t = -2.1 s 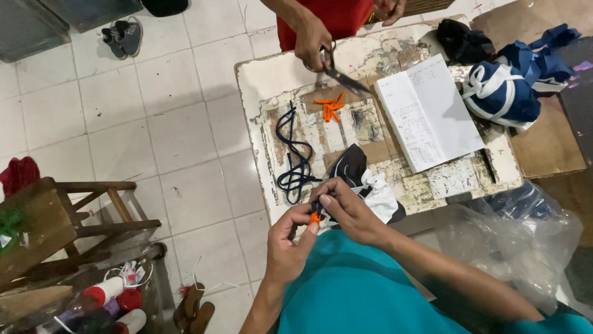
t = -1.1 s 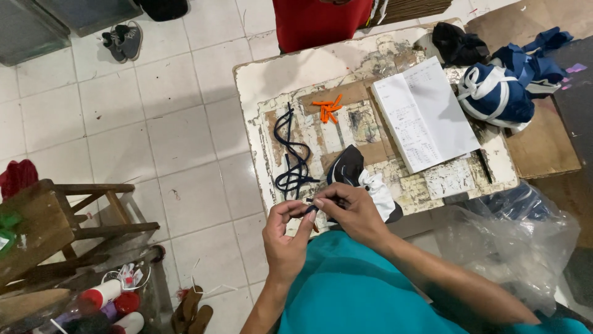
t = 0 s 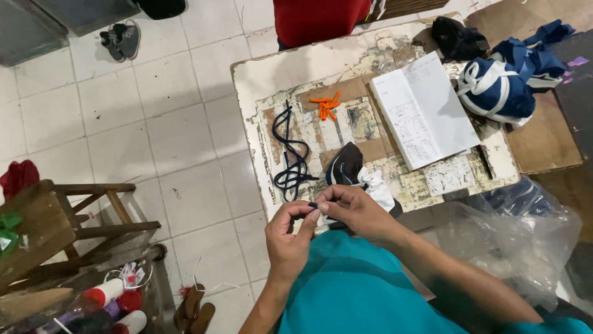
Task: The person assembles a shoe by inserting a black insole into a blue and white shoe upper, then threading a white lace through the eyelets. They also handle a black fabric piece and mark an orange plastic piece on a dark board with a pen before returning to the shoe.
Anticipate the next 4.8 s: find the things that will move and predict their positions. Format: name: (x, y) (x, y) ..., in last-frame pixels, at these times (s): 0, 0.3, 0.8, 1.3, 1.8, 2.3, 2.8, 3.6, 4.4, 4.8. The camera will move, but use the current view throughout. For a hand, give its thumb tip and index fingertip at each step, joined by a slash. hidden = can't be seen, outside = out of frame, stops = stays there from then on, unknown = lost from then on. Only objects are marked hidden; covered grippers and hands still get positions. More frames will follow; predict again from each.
navy cord with orange tip: (313, 206) (319, 204) (331, 221) (293, 183) (299, 158) (294, 150) stops
white fabric tie strip: (376, 188) (376, 188) (376, 188) (376, 188) (376, 188) (445, 156) (424, 165) (399, 157) (404, 157) (389, 164)
large black curved fabric pieces: (346, 164) (346, 164) (346, 164) (346, 164) (346, 164) (409, 140) (396, 153) (381, 161) (368, 176) (368, 176)
left hand: (316, 212)/(313, 210) (306, 213)/(304, 211) (320, 233)/(317, 240) (269, 220)/(274, 218) (298, 209)/(298, 205) (368, 188)/(363, 180) (377, 193)/(362, 190) (367, 190)/(368, 192) (318, 228)/(318, 231) (330, 208)/(321, 203)
right hand: (319, 204)/(316, 210) (330, 195)/(334, 197) (336, 204)/(336, 204) (310, 146)/(307, 148) (347, 159)/(345, 150) (386, 207)/(385, 203) (373, 177)/(372, 175) (372, 193)/(363, 185) (390, 146)/(399, 153) (394, 172)/(385, 161)

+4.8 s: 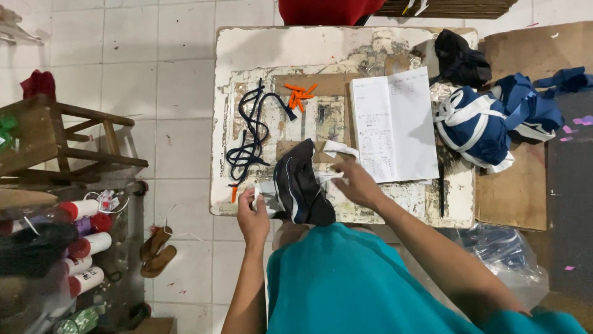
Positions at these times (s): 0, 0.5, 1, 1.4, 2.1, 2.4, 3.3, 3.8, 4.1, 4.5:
large black curved fabric pieces: (299, 176) (294, 171) (293, 164) (293, 162) (292, 183) (290, 180) (292, 178) (293, 176) (295, 175) (290, 177)
small blue and white fabric pieces: hidden hidden hidden (289, 191) (250, 184) (224, 180) (222, 184) stops
left hand: (261, 198)/(254, 191) (259, 199)/(255, 182) (294, 214)/(298, 196) (266, 224)/(281, 207) (261, 196)/(261, 184) (227, 185)/(231, 176) (224, 185)/(228, 178) stops
right hand: (334, 182)/(332, 169) (308, 192)/(315, 182) (307, 204)/(317, 203) (288, 199)/(303, 198) (255, 209)/(248, 195) (283, 213)/(288, 204) (288, 201)/(294, 194) (284, 203)/(292, 196) (286, 201)/(296, 195) (293, 195)/(299, 197)

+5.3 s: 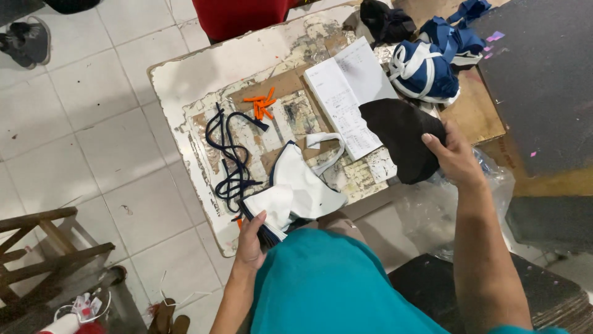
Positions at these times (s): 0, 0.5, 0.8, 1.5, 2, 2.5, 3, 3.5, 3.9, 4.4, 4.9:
large black curved fabric pieces: (404, 136) (371, 153) (371, 153) (363, 154) (366, 149) stops
small black fabric pieces: hidden hidden hidden hidden (311, 204) (311, 184) (319, 195) (398, 180) (398, 176) (381, 166) hidden
small blue and white fabric pieces: (269, 209) (288, 205) (303, 209) (304, 215) (311, 210) (312, 209) (301, 201) (307, 207) (301, 197) (309, 206) (345, 202)
left hand: (265, 209)/(266, 202) (285, 208)/(286, 202) (297, 212)/(300, 200) (303, 221)/(301, 210) (308, 219)/(306, 200) (317, 206)/(315, 188) (318, 206)/(315, 187) (295, 212)/(294, 196) (288, 212)/(285, 194) (303, 218)/(290, 207) (336, 214)/(327, 200)
right hand: (424, 132)/(431, 132) (345, 198)/(344, 181) (320, 210)/(312, 200) (364, 129)/(369, 106) (320, 211)/(321, 206) (321, 208)/(318, 198) (326, 204)/(319, 207) (415, 164)/(409, 165) (408, 156)/(403, 163) (386, 163)/(385, 155) (350, 197)/(339, 189)

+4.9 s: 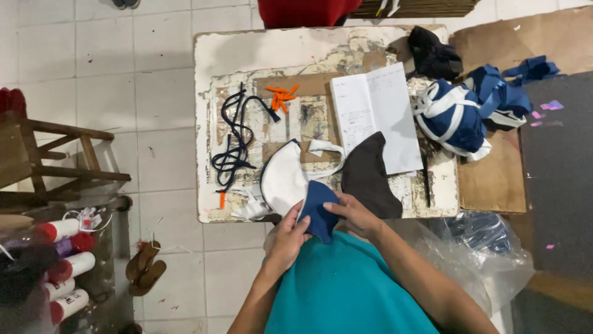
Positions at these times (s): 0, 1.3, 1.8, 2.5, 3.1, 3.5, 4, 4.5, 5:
small blue and white fabric pieces: (319, 210) (306, 202) (365, 210) (354, 198) (320, 198) (284, 189) (277, 180) (280, 182) (299, 194)
large white and blue curved fabric pieces: (283, 178) (292, 167) (280, 164) (271, 156) (289, 176) (281, 157) (268, 147) (271, 149) (284, 155)
left hand: (308, 218)/(306, 202) (285, 177)/(280, 171) (270, 163)/(274, 157) (262, 158)/(261, 148) (282, 176)/(284, 167) (267, 169)/(273, 161) (258, 160)/(264, 153) (259, 164)/(265, 159) (260, 172)/(270, 162)
right hand: (322, 205)/(317, 195) (307, 196)/(310, 186) (371, 208)/(376, 195) (359, 192)/(360, 177) (322, 191)/(316, 173) (288, 204)/(270, 188) (294, 197)/(278, 182) (300, 205)/(283, 189) (346, 192)/(316, 178)

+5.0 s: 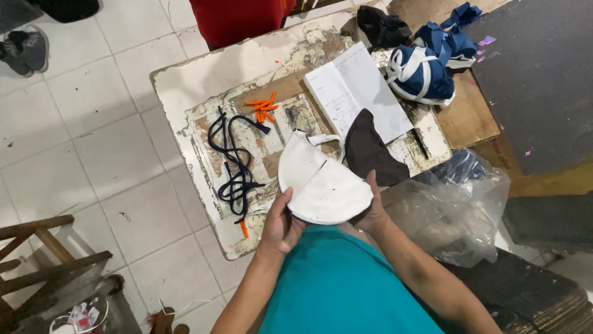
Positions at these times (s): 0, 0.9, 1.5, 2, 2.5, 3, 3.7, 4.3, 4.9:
white fabric tie strip: (328, 139) (328, 139) (328, 139) (328, 139) (283, 195) (297, 177) (264, 202) (281, 170) (296, 136)
large white and blue curved fabric pieces: (302, 164) (311, 186) (344, 186) (352, 191) (321, 196) (279, 203) (265, 203) (274, 193) (289, 197)
left hand: (292, 187)/(294, 175) (321, 204)/(294, 176) (333, 209)/(349, 190) (344, 223)/(352, 206) (276, 221)/(269, 220) (248, 235)/(249, 231) (263, 210)/(264, 197) (286, 188)/(286, 184) (297, 179)/(290, 182)
right hand: (374, 176)/(335, 175) (329, 199)/(345, 181) (338, 183)/(344, 180) (353, 182)/(355, 173) (317, 199)/(318, 180) (273, 201)/(288, 182) (270, 210)/(283, 177) (287, 209)/(287, 193) (302, 176)/(296, 155)

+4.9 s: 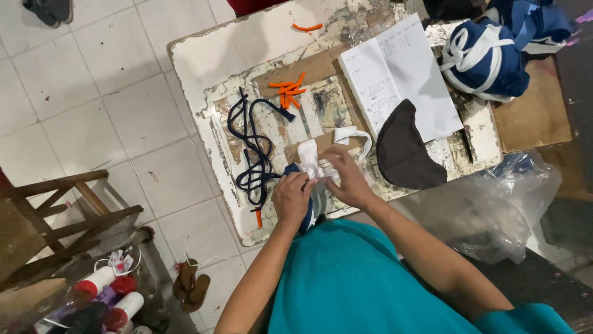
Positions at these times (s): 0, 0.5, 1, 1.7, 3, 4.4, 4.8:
white fabric tie strip: (316, 166) (318, 165) (321, 165) (322, 159) (311, 161) (317, 196) (317, 198)
left hand: (317, 181)/(309, 181) (312, 191)/(306, 168) (314, 195)/(291, 186) (311, 186)/(304, 183) (310, 173)/(309, 176) (312, 196)/(310, 189) (313, 208)/(287, 178)
right hand: (323, 178)/(317, 155) (320, 166)/(321, 165) (326, 170)/(327, 166) (327, 170)/(326, 155) (321, 184)/(323, 180) (324, 186)/(322, 183) (317, 183)/(317, 177)

